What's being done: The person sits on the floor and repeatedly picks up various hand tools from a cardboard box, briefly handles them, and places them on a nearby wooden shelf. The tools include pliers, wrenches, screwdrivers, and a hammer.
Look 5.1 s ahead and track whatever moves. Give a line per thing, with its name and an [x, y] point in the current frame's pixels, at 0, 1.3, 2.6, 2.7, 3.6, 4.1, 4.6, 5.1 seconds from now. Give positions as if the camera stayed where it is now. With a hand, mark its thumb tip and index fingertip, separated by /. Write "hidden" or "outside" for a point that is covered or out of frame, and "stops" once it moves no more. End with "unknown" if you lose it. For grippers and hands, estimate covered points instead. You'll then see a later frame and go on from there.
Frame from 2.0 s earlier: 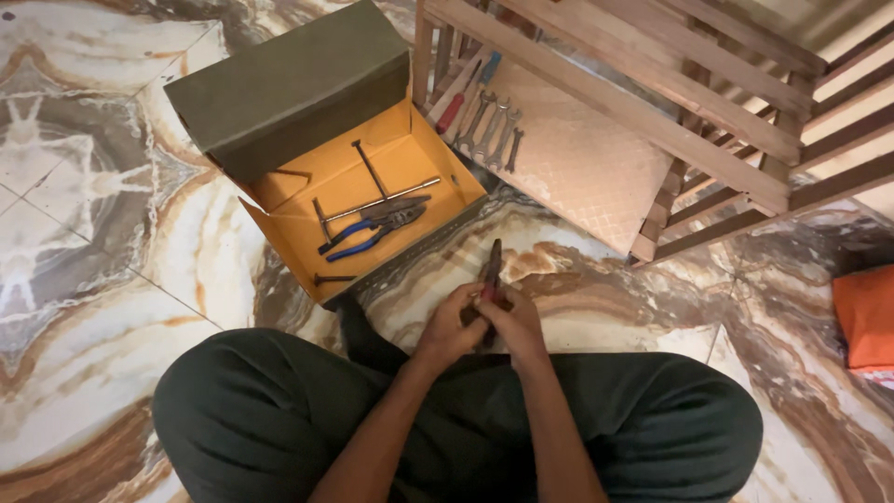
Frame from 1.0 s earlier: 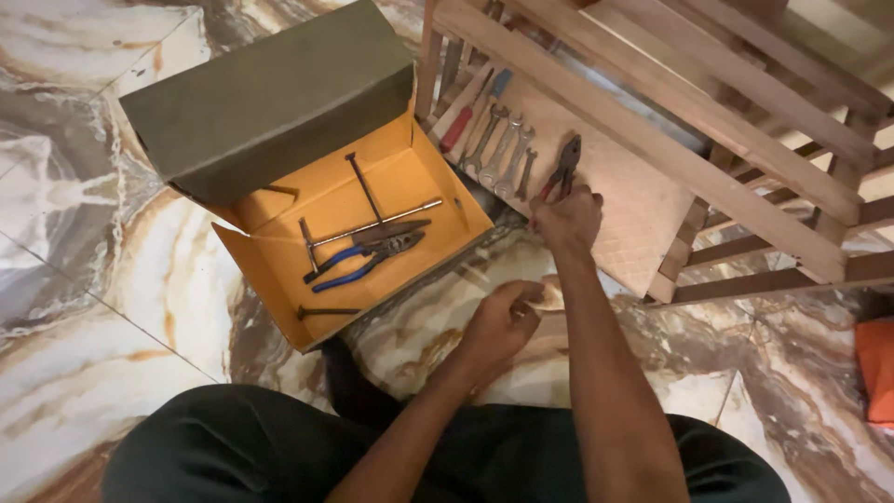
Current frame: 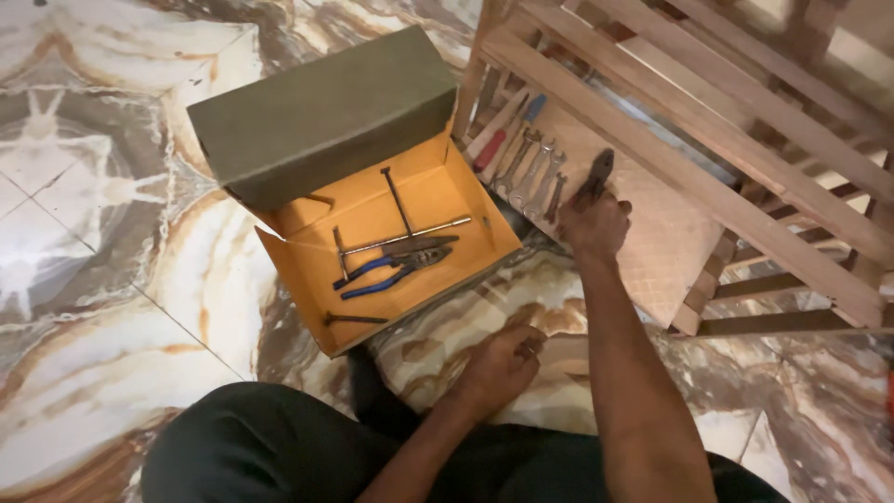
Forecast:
blue-handled pliers: [395, 268] [379, 271] [377, 274] [376, 275] [383, 280] [446, 241] [530, 341] [510, 337]
left hand: [533, 360]/[541, 342] [402, 293]/[401, 287] [404, 297]/[400, 292] [404, 297]/[400, 293] [405, 296]/[401, 291] [405, 294]/[400, 293] [483, 370]/[492, 355] [479, 380]/[490, 359]
right hand: [567, 202]/[594, 196] [405, 271]/[405, 254] [385, 275]/[371, 262] [381, 269]/[370, 257] [401, 270]/[389, 259] [462, 274]/[471, 264] [513, 368]/[534, 369] [514, 357]/[526, 360]

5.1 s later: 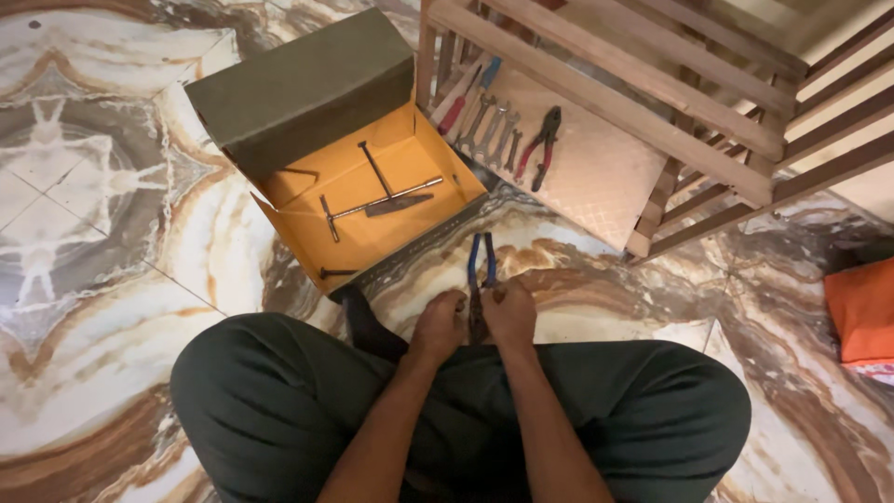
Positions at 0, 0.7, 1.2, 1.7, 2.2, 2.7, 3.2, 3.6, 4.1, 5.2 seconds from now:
blue-handled pliers: [481, 281] [481, 281] [488, 273] [483, 273] [492, 274] [491, 271] [490, 272] [505, 258] [572, 178] [563, 147]
left hand: [453, 317]/[462, 298] [452, 313]/[458, 293] [461, 315]/[468, 303] [459, 314]/[464, 296] [452, 314]/[461, 296] [458, 309]/[462, 290] [464, 313]/[473, 294] [488, 307]/[498, 292] [529, 285]/[535, 269] [508, 309]/[509, 304]
right hand: [483, 291]/[494, 295] [466, 304]/[493, 292] [475, 296]/[479, 297] [474, 297]/[490, 290] [475, 295]/[478, 296] [471, 291]/[492, 288] [470, 296]/[479, 295] [490, 289]/[503, 284] [550, 202]/[561, 210] [547, 174]/[563, 172]

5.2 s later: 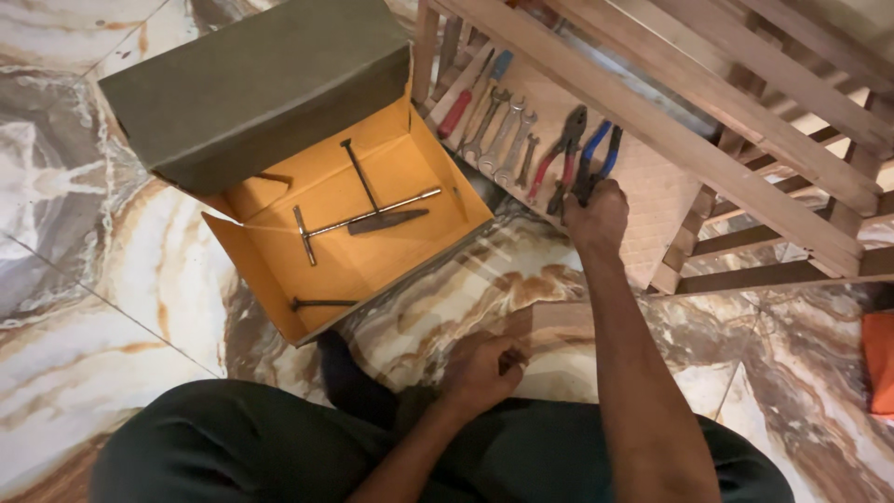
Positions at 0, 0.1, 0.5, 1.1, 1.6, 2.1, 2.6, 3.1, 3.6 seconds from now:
blue-handled pliers: [591, 168] [590, 170] [571, 183] stops
silver T-handle socket wrench: [370, 214] [370, 214] [370, 214] [370, 214] [361, 230] [363, 228] [365, 221] [374, 219] [535, 296]
dark tapered hammer head: [386, 221] [386, 221] [386, 221] [386, 221] [386, 221] [376, 239] stops
left hand: [522, 369]/[523, 361] [519, 373]/[521, 363] [501, 365]/[508, 353] [367, 280]/[366, 279] [376, 281]/[369, 281] [377, 282]/[370, 280] [377, 277]/[375, 272] [386, 275]/[378, 274] [444, 324]/[452, 308]
right hand: [569, 197]/[589, 196] [569, 199]/[587, 196] [571, 216]/[588, 201] [383, 235]/[379, 219] [393, 231]/[385, 221] [391, 239]/[390, 229] [391, 238]/[390, 230] [386, 252]/[396, 240] [527, 362]/[530, 347]

